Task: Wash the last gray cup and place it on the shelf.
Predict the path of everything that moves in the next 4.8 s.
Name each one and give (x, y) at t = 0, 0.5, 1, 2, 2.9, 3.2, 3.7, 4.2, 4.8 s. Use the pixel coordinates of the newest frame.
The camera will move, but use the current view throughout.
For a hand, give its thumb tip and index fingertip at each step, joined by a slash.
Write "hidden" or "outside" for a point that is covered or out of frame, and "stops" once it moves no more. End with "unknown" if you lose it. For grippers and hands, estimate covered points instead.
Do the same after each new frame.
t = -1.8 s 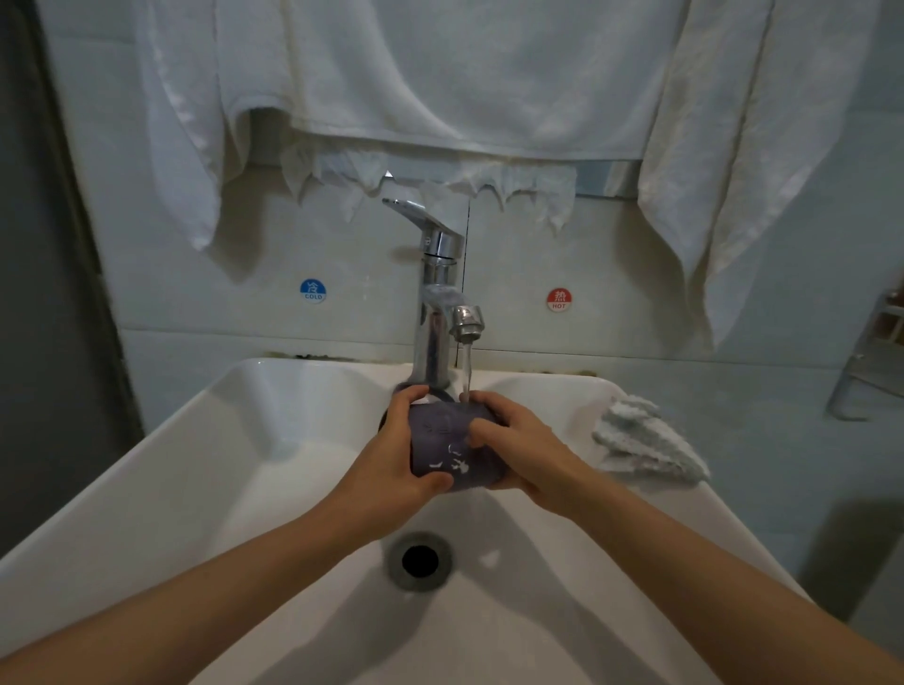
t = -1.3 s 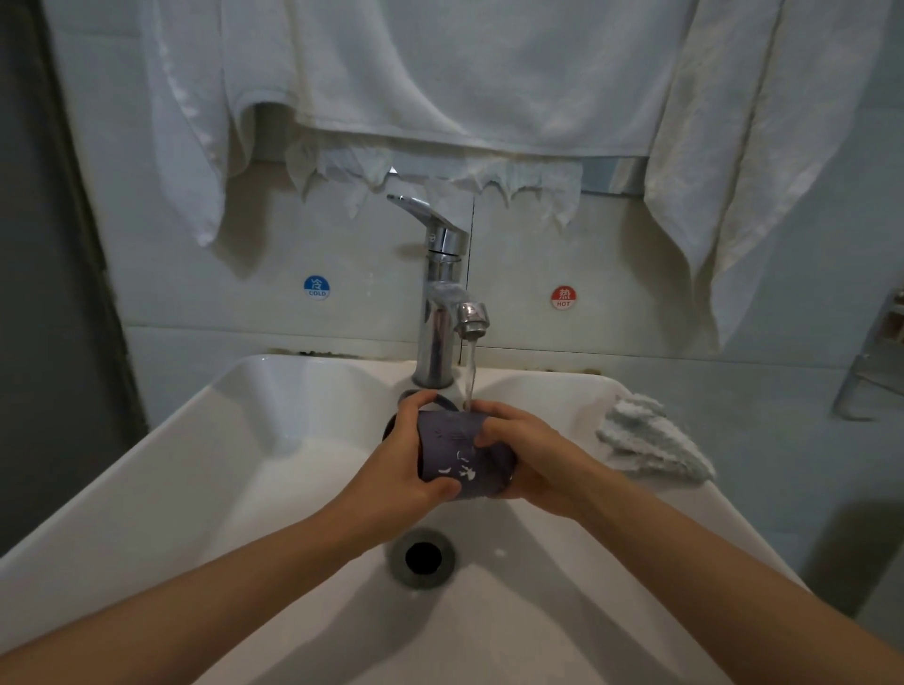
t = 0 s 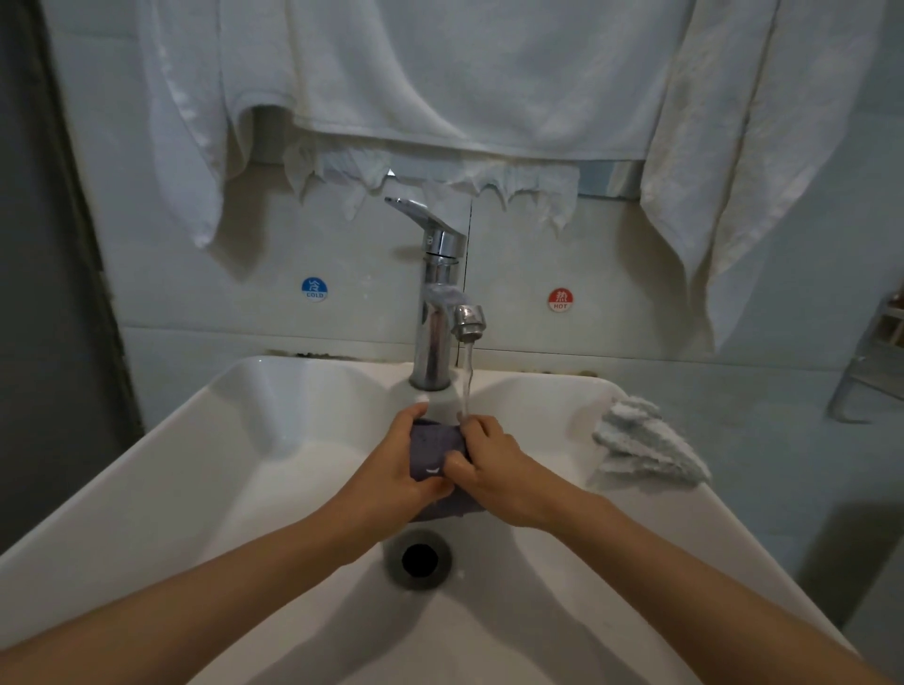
gray cup with handle: (448, 469) (458, 450) (467, 444) (458, 445) (445, 444) (451, 443) (453, 446) (456, 454) (461, 456)
left hand: (460, 470)/(432, 396) (464, 426)/(450, 383) (480, 426)/(467, 388) (460, 421)/(461, 386) (470, 432)/(444, 387) (466, 434)/(455, 384) (468, 431)/(457, 388) (469, 436)/(461, 398) (461, 491)/(426, 384)
right hand: (438, 449)/(446, 420) (467, 496)/(459, 401) (474, 487)/(465, 395) (467, 486)/(460, 391) (451, 486)/(454, 393) (451, 487)/(457, 395) (461, 489)/(459, 392) (467, 495)/(459, 398) (477, 464)/(472, 407)

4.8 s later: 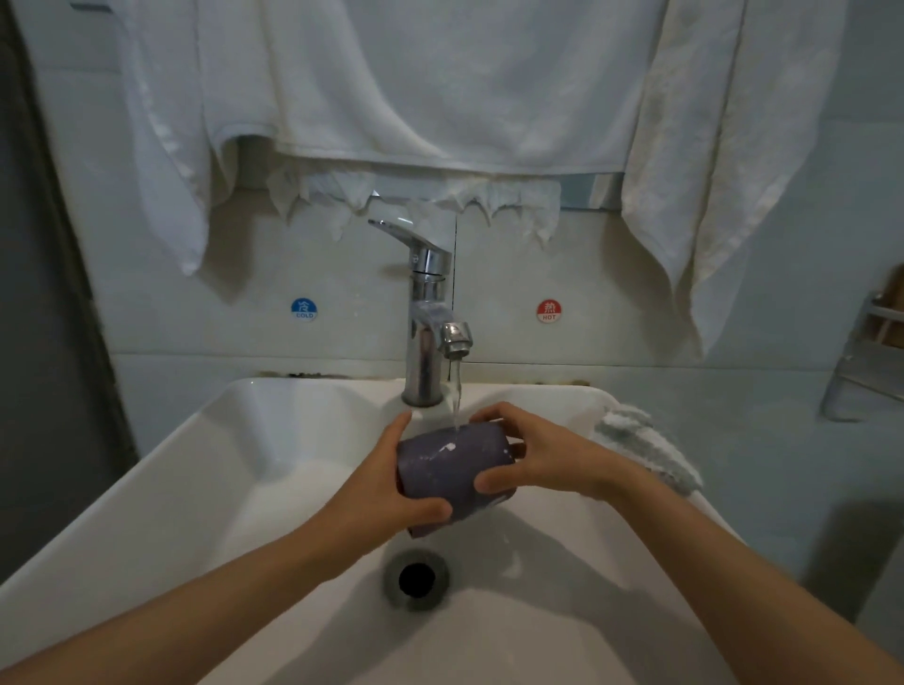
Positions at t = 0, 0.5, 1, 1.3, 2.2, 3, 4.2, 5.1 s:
gray cup with handle: (455, 473) (461, 496) (461, 496) (465, 502) (458, 500) (452, 496) (451, 494) (441, 466)
left hand: (456, 509)/(418, 401) (463, 520)/(443, 446) (464, 517)/(445, 456) (457, 514)/(449, 468) (461, 516)/(439, 455) (459, 509)/(435, 451) (446, 494)/(427, 447) (441, 483)/(401, 407)
right hand: (472, 480)/(465, 422) (483, 521)/(469, 434) (464, 552)/(435, 463) (438, 567)/(410, 470) (486, 541)/(466, 443) (480, 528)/(457, 440) (491, 534)/(474, 438) (476, 485)/(471, 427)

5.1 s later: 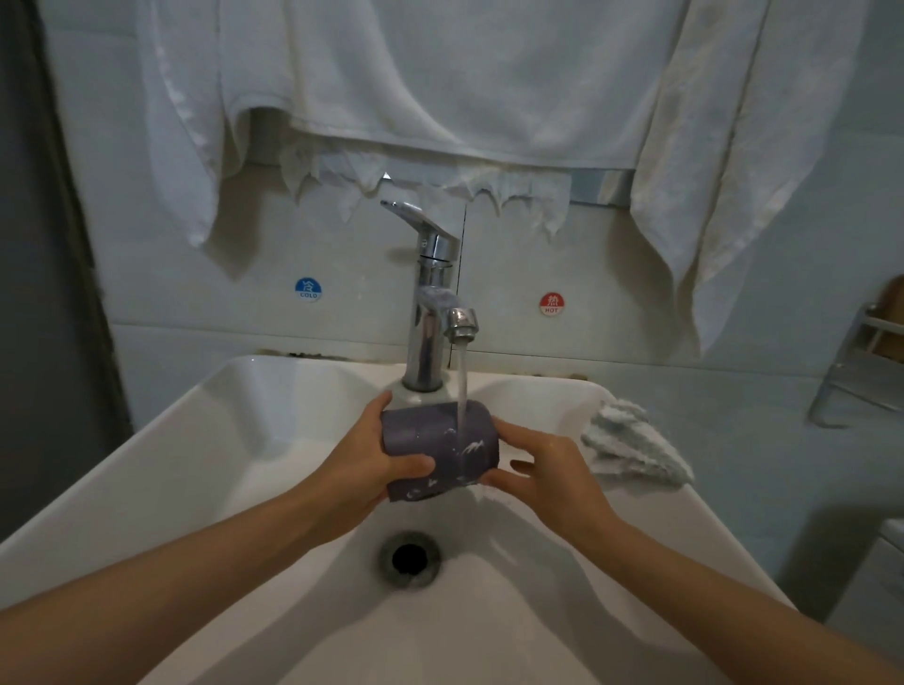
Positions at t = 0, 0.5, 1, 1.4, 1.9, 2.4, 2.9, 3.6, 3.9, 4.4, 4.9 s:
gray cup with handle: (439, 449) (451, 483) (459, 500) (448, 495) (449, 493) (445, 493) (457, 494) (445, 495) (451, 496) (466, 497) (459, 496)
left hand: (439, 465)/(401, 390) (454, 465)/(405, 402) (448, 510)/(448, 458) (442, 508)/(430, 435) (443, 508)/(424, 436) (445, 509)/(423, 439) (446, 508)/(424, 424) (448, 513)/(421, 405) (444, 511)/(411, 424) (456, 542)/(421, 422) (453, 523)/(409, 422)
right hand: (472, 469)/(470, 412) (456, 527)/(451, 433) (437, 534)/(416, 458) (444, 544)/(443, 448) (436, 568)/(435, 445) (441, 560)/(436, 444) (468, 537)/(475, 451) (446, 531)/(434, 456) (462, 533)/(447, 445) (490, 531)/(472, 448) (442, 545)/(423, 454)

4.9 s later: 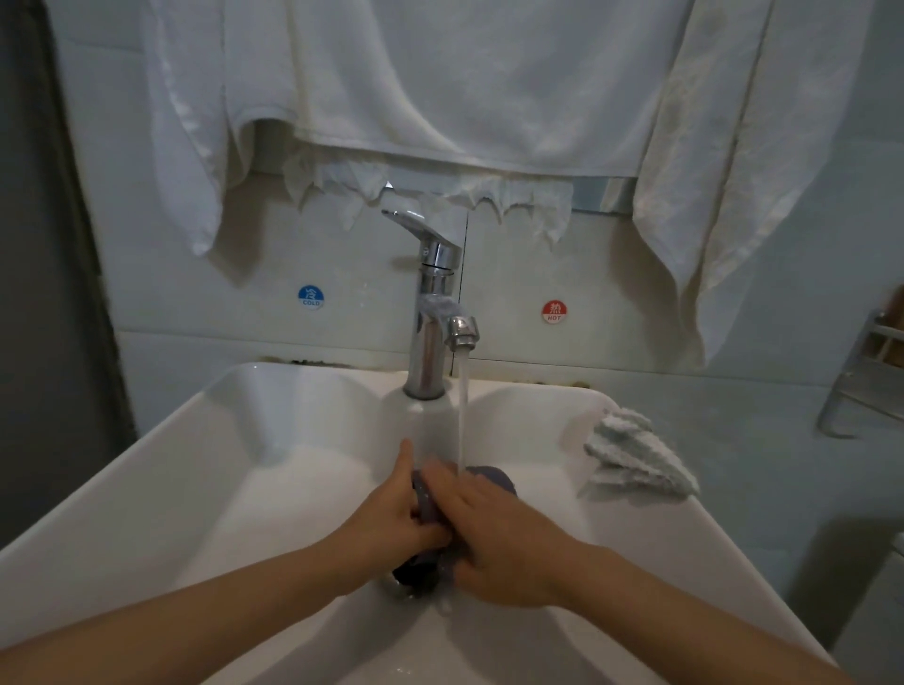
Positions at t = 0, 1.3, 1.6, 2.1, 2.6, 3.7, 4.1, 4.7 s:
gray cup with handle: (459, 506) (453, 512) (444, 509) (448, 511) (462, 505) (456, 514) (466, 500) (484, 531)
left hand: (452, 533)/(409, 430) (445, 533)/(392, 429) (444, 521)/(393, 427) (444, 520)/(394, 425) (446, 537)/(429, 426) (443, 503)/(400, 438) (455, 523)/(439, 447) (457, 514)/(479, 472)
right hand: (441, 555)/(423, 463) (478, 518)/(483, 452) (464, 531)/(466, 454) (471, 532)/(476, 454) (476, 535)/(486, 444) (469, 548)/(443, 455) (487, 521)/(485, 468) (456, 462)/(445, 465)

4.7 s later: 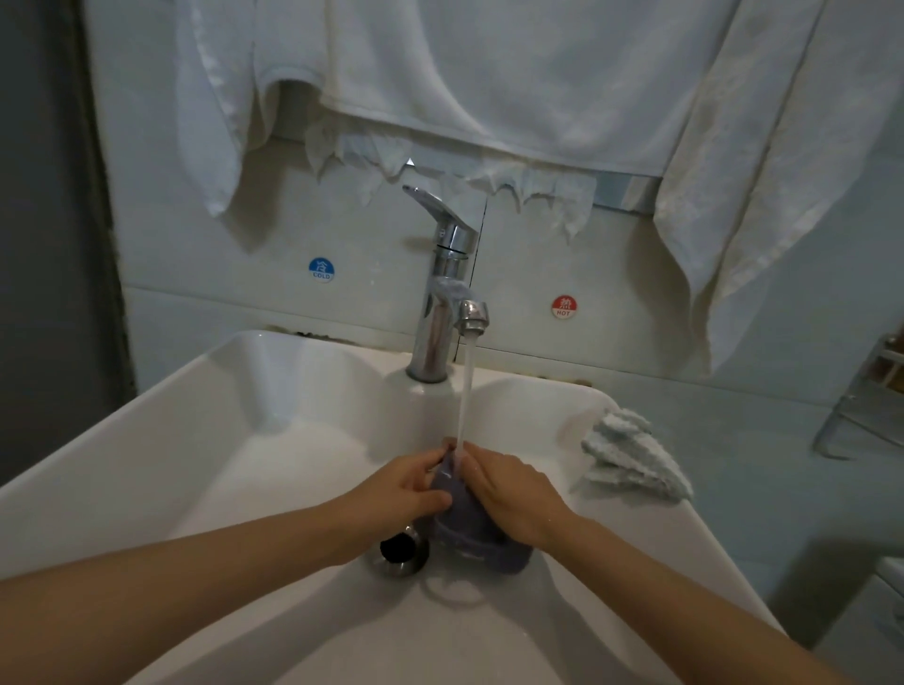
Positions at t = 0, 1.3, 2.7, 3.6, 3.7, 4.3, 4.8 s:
gray cup with handle: (476, 517) (462, 513) (465, 506) (451, 433) (447, 442) (448, 451) (455, 445)
left hand: (451, 498)/(475, 459) (436, 480)/(458, 456) (463, 439)/(471, 433) (444, 479)/(463, 457) (477, 473)/(489, 462) (500, 461)/(498, 461) (490, 467)/(475, 474)
right hand: (454, 447)/(441, 449) (460, 441)/(436, 445) (494, 391)/(466, 440) (441, 479)/(459, 389) (438, 487)/(455, 397) (433, 501)/(451, 414) (452, 512)/(451, 409)

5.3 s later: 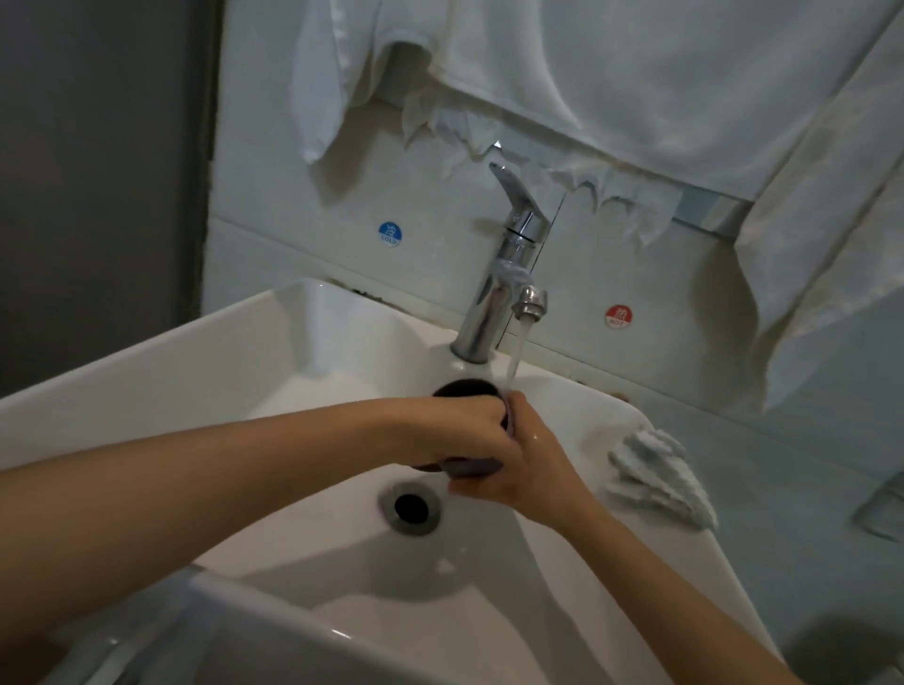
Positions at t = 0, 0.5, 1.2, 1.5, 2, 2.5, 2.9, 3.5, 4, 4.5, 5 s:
gray cup with handle: (472, 428) (484, 426) (502, 425) (485, 417) (492, 427) (497, 417) (489, 432) (483, 437) (483, 453) (473, 440) (477, 458)
left hand: (508, 456)/(504, 460) (491, 477)/(485, 478) (494, 476)/(501, 455) (521, 448)/(530, 440) (519, 466)/(510, 474) (548, 449)/(533, 446) (493, 477)/(493, 469) (480, 492)/(504, 464) (554, 435)/(556, 435) (479, 348)/(482, 364) (466, 374)/(451, 381)
right hand: (445, 488)/(478, 403) (460, 486)/(493, 392) (483, 486)/(499, 382) (460, 475)/(491, 383) (462, 481)/(489, 389) (481, 476)/(501, 383) (489, 482)/(501, 414) (486, 480)/(506, 423) (464, 489)/(479, 433) (462, 468)/(492, 421) (468, 476)/(490, 428)

